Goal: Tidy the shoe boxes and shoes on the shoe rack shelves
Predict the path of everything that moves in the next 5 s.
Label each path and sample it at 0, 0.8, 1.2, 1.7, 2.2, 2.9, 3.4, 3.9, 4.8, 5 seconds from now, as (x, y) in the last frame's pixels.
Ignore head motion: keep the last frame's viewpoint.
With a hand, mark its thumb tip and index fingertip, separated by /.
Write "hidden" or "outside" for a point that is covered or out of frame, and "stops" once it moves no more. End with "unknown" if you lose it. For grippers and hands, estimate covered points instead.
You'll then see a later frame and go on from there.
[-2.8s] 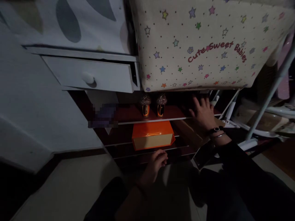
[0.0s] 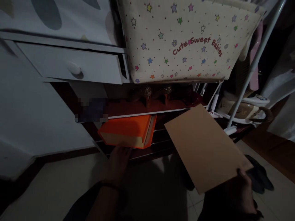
orange shoe box: (128, 131) (126, 132) (126, 132) (127, 133) (123, 135) (119, 131) (125, 129) stops
brown cardboard shoe box: (206, 147) (185, 122) stops
left hand: (123, 145)/(121, 143) (119, 145)/(117, 144) (112, 139)/(105, 135) unknown
right hand: (240, 168)/(235, 154) (190, 147)/(187, 146) (156, 145)/(155, 142) (149, 135)/(147, 135) (147, 139)/(146, 138) (149, 168)/(146, 155) unknown

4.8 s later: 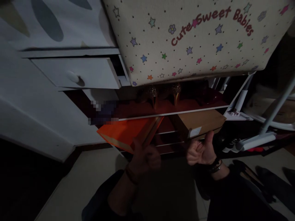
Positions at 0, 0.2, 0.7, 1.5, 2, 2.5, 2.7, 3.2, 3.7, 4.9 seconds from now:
orange shoe box: (129, 132) (129, 132) (129, 132) (133, 138) (143, 137) (146, 133) (145, 132) stops
left hand: (133, 137)/(145, 157) (134, 138)/(145, 158) (95, 136)/(102, 151) (98, 139)/(98, 140) (132, 146)/(127, 136) (139, 139)/(130, 130) (137, 137)/(128, 129) (137, 132)/(126, 126) (137, 132)/(126, 126) (149, 140)/(135, 134)
right hand: (211, 130)/(201, 154) (210, 130)/(200, 154) (167, 141)/(168, 151) (151, 148)/(150, 148) (166, 143)/(164, 144) (168, 136)/(166, 137) (165, 140)/(164, 136) (162, 137)/(163, 128) (163, 138)/(164, 128) (187, 142)/(186, 138)

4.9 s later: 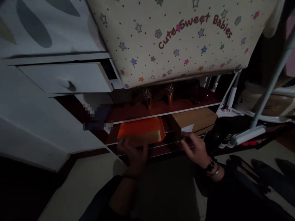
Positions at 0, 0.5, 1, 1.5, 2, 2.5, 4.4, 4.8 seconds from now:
brown cardboard shoe box: (192, 122) (189, 123) (185, 123) (182, 124) (180, 125) stops
glittery gold high heel: (145, 96) (145, 96) (145, 96) (145, 96) (145, 96) (145, 96) (144, 96) (138, 97)
left hand: (145, 141)/(131, 136) (181, 148)/(173, 133) unknown

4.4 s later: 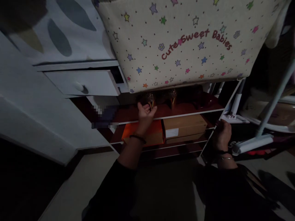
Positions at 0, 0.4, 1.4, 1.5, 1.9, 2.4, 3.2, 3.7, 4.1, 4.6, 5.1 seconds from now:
glittery gold high heel: (148, 99) (142, 100) (133, 105) (133, 105) (135, 105) (135, 105) (137, 104) stops
glittery gold high heel: (171, 96) (171, 96) (170, 97) (169, 97) (160, 102) (157, 102) stops
left hand: (155, 106)/(143, 101) (149, 103)/(135, 96) (143, 109)/(136, 99) (143, 109)/(135, 98) (144, 109)/(136, 98) (144, 110)/(136, 99) (146, 109)/(139, 100) (147, 109)/(138, 99) unknown
right hand: (220, 122)/(219, 119) (222, 122)/(220, 120) (166, 99)/(168, 97) (164, 100)/(166, 98) (151, 101)/(155, 98) (148, 103)/(154, 99) (150, 109)/(154, 100) (150, 109)/(154, 99) (170, 109)/(176, 98) (226, 107)/(231, 104) (226, 110)/(232, 107)

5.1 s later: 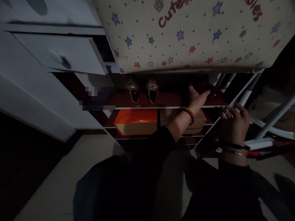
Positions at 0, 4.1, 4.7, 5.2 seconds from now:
dark red shoe: (199, 88) hidden (173, 89) (173, 89)
right hand: (231, 108)/(238, 105) (192, 102)/(200, 96) (171, 142)/(178, 118) (178, 189)/(193, 138)

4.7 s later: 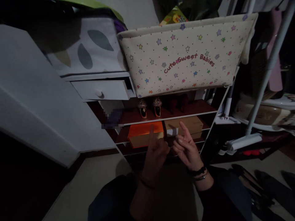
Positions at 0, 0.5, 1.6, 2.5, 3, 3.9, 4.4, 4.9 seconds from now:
brown cardboard shoe box: (183, 128) (183, 128) (183, 128) (183, 128) (183, 128) (182, 129) (198, 141) (213, 166)
dark red shoe: (183, 103) (183, 103) (182, 97) (197, 102) (197, 102) (197, 102) hidden hidden
left hand: (165, 146)/(155, 127) (158, 187)/(139, 142) (161, 149)/(155, 156) (122, 147)/(123, 149) (122, 149)/(123, 150) (124, 144)/(125, 145) (132, 145)/(131, 142) (126, 145)/(127, 142)
right hand: (179, 140)/(180, 123) (189, 167)/(193, 133) (173, 111)/(168, 103) (175, 119)/(169, 107) (164, 121)/(157, 114) (177, 142)/(171, 131) (202, 167)/(198, 159) (241, 184)/(241, 173)

